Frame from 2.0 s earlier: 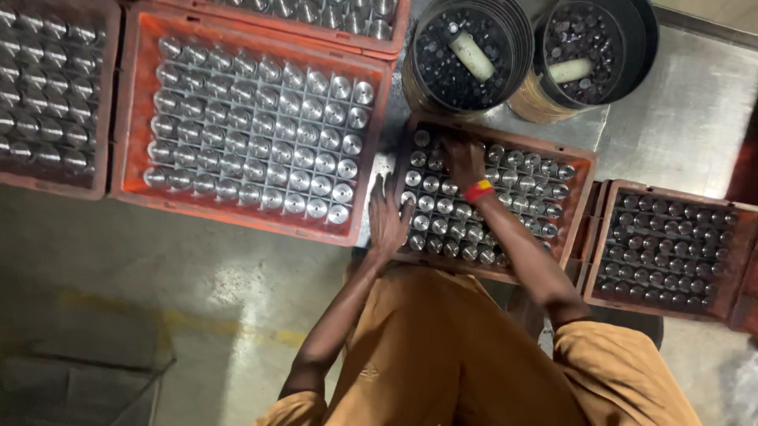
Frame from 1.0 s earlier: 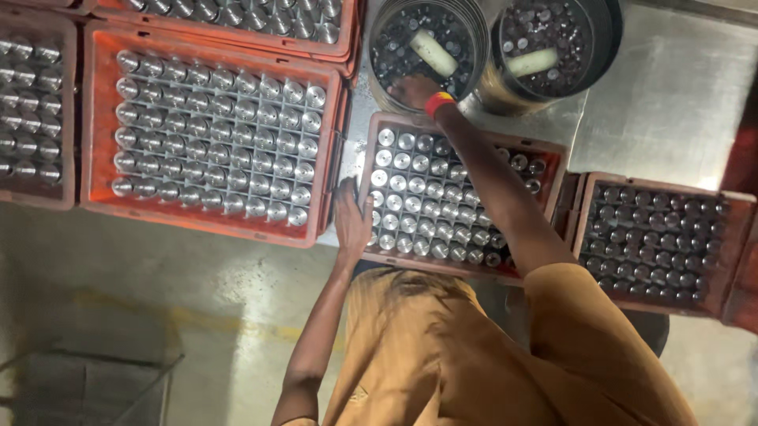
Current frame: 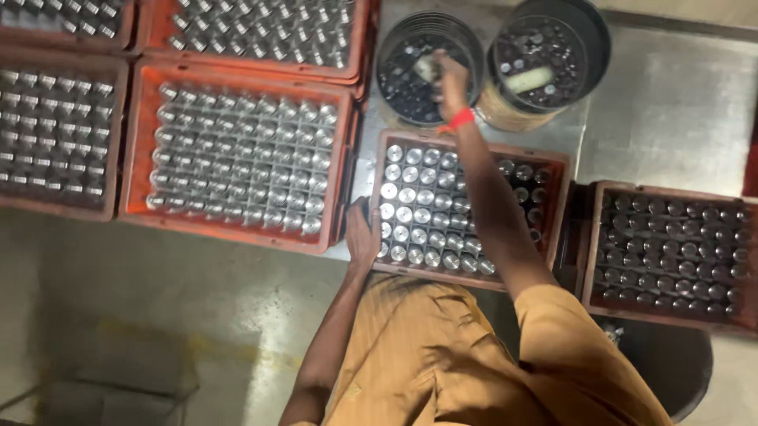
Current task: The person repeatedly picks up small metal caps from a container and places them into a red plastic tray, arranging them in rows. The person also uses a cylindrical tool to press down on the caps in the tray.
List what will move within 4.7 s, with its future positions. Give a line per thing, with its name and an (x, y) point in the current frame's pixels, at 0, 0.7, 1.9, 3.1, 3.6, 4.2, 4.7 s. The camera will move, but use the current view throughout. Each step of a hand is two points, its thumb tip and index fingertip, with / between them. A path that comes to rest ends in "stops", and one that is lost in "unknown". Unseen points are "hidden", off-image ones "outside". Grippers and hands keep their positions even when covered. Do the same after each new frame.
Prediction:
handful of small dark caps: (438, 86) (420, 228) (383, 232) (355, 251) (367, 251) (384, 249) (373, 244)
left hand: (375, 208)/(363, 196) (413, 199)/(423, 194) (375, 211)/(387, 209) (355, 257)/(351, 229) (355, 245)/(351, 231) (379, 228)/(384, 231) (364, 232)/(375, 228)
right hand: (434, 37)/(423, 53) (408, 223)/(405, 218) (394, 146)/(395, 137) (401, 216)/(399, 205) (404, 180)/(404, 171) (394, 194)/(401, 178) (408, 185)/(394, 179)

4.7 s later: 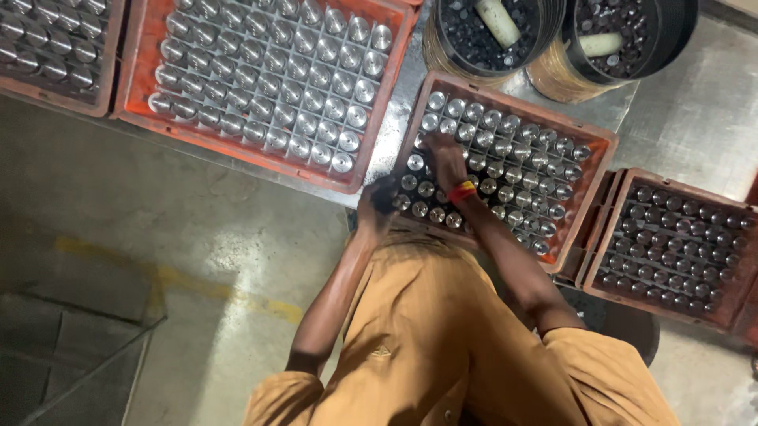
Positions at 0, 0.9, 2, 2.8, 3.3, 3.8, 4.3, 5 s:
handful of small dark caps: (385, 195) (384, 198) (378, 205) (378, 207) (393, 202) (392, 207) (411, 214) (402, 195)
left hand: (377, 181)/(389, 179) (378, 182)/(387, 182) (372, 184)/(380, 187) (374, 185)/(383, 196) (391, 189)/(399, 188) (384, 189)/(391, 192) (416, 201)/(422, 210) (411, 187)/(418, 182)
right hand: (433, 138)/(419, 129) (419, 158)/(410, 154) (418, 189)/(407, 178) (411, 206)/(415, 187) (411, 193)/(409, 182) (428, 214)/(425, 198) (417, 216)/(418, 201) (428, 181)/(426, 174)

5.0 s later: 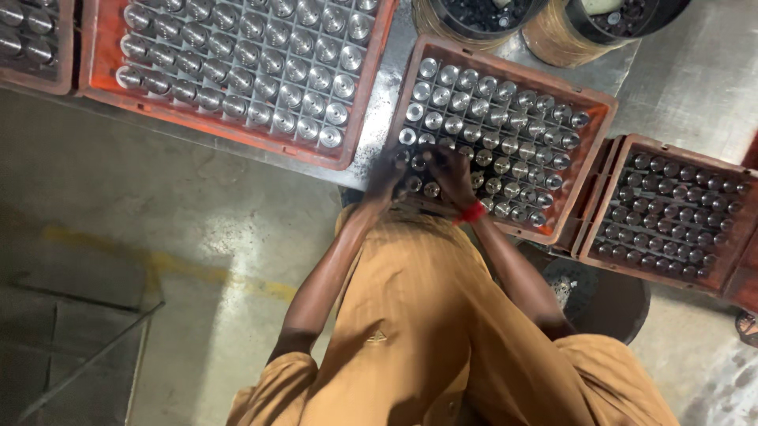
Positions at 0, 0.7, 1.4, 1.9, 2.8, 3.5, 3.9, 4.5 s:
handful of small dark caps: (397, 169) (395, 173) (406, 172) (418, 154) (419, 150) (415, 158) (411, 172) (421, 169)
left hand: (406, 161)/(413, 155) (396, 149)/(406, 154) (405, 147)/(411, 148) (420, 143)/(427, 151) (423, 144)/(423, 136) (420, 143)/(428, 139) (409, 152)/(415, 150) (425, 156)/(425, 151)
right hand: (424, 154)/(422, 147) (434, 147)/(424, 133) (438, 119)/(426, 110) (430, 145)/(426, 135) (433, 146)/(427, 135) (443, 125)/(454, 101) (470, 133)/(451, 125) (444, 164)/(436, 154)

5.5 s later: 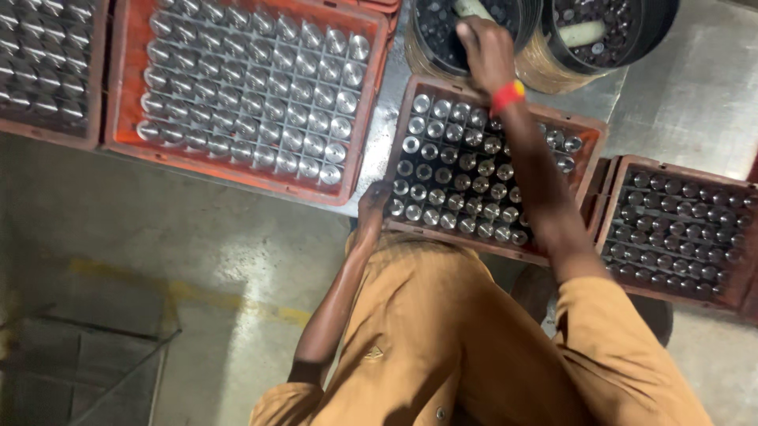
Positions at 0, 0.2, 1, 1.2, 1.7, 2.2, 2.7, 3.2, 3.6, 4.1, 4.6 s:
handful of small dark caps: hidden hidden (469, 30) (488, 29) (466, 126) (437, 207) (406, 204) (415, 216) (402, 214) (430, 212) (415, 203)
left hand: (386, 189)/(391, 187) (379, 196)/(383, 193) (377, 195)/(382, 195) (384, 196)/(389, 195) (405, 180)/(419, 181) (430, 187)/(444, 190) (400, 192)/(410, 188) (423, 201)/(429, 209) (402, 194)/(409, 194) (439, 207)/(442, 208) (416, 185)/(423, 182)
right hand: (459, 20)/(459, 20) (420, 39)/(430, 29) outside outside (484, 85)/(465, 100) (435, 199)/(441, 189) (441, 208)/(431, 194) (437, 216)/(434, 204) (435, 225)/(428, 217) (478, 210)/(449, 199) (468, 137)/(469, 130)

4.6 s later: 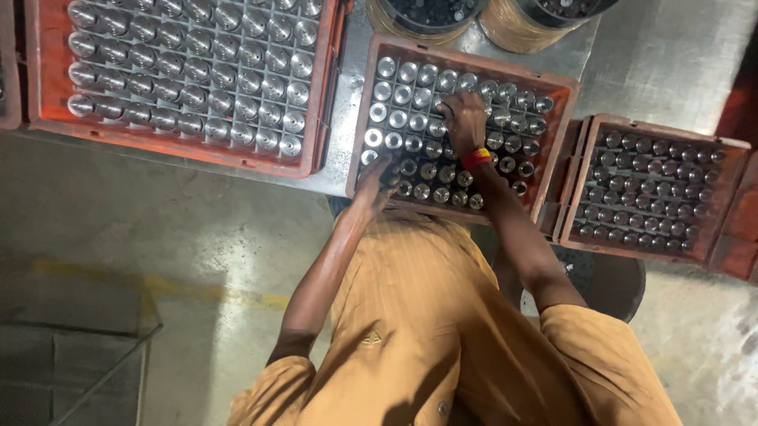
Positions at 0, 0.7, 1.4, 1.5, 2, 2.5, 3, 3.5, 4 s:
handful of small dark caps: (390, 175) (395, 173) (408, 168) (405, 176) (400, 178) (398, 180) (410, 178) (388, 185) (413, 182)
left hand: (389, 156)/(396, 153) (391, 153)/(399, 151) (414, 157)/(419, 151) (404, 159)/(411, 163) (400, 158)/(407, 152) (390, 160)/(402, 160) (416, 172)/(420, 171) (382, 159)/(393, 165) (417, 172)/(421, 168)
right hand: (439, 102)/(441, 95) (437, 138)/(437, 132) (423, 166)/(419, 159) (431, 163)/(431, 151) (436, 163)/(435, 144) (433, 180)/(430, 168) (419, 190)/(425, 169) (432, 202)/(420, 192) (436, 193)/(438, 172)

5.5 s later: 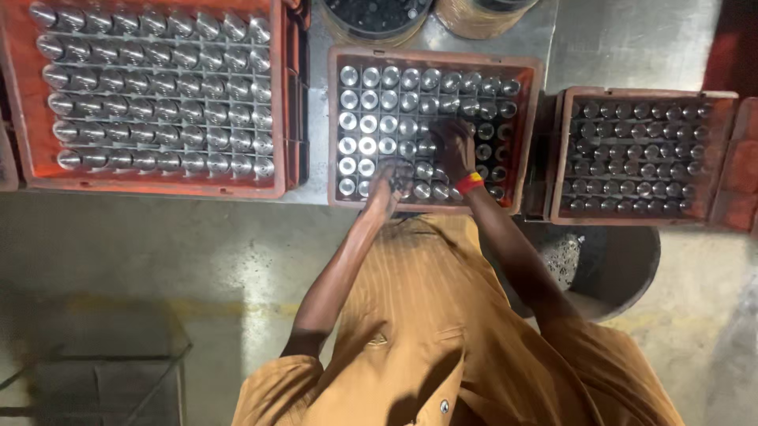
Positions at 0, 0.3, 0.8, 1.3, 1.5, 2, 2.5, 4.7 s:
left hand: (391, 160)/(401, 158) (392, 154)/(402, 160) (413, 161)/(418, 159) (386, 153)/(398, 154) (396, 152)/(410, 147) (387, 167)/(398, 163) (419, 174)/(410, 149) unknown
right hand: (432, 133)/(431, 125) (427, 132)/(429, 128) (418, 178)/(419, 167) (427, 151)/(423, 141) (424, 160)/(426, 152) (430, 175)/(430, 167) (430, 173)/(428, 168) (484, 162)/(483, 155)

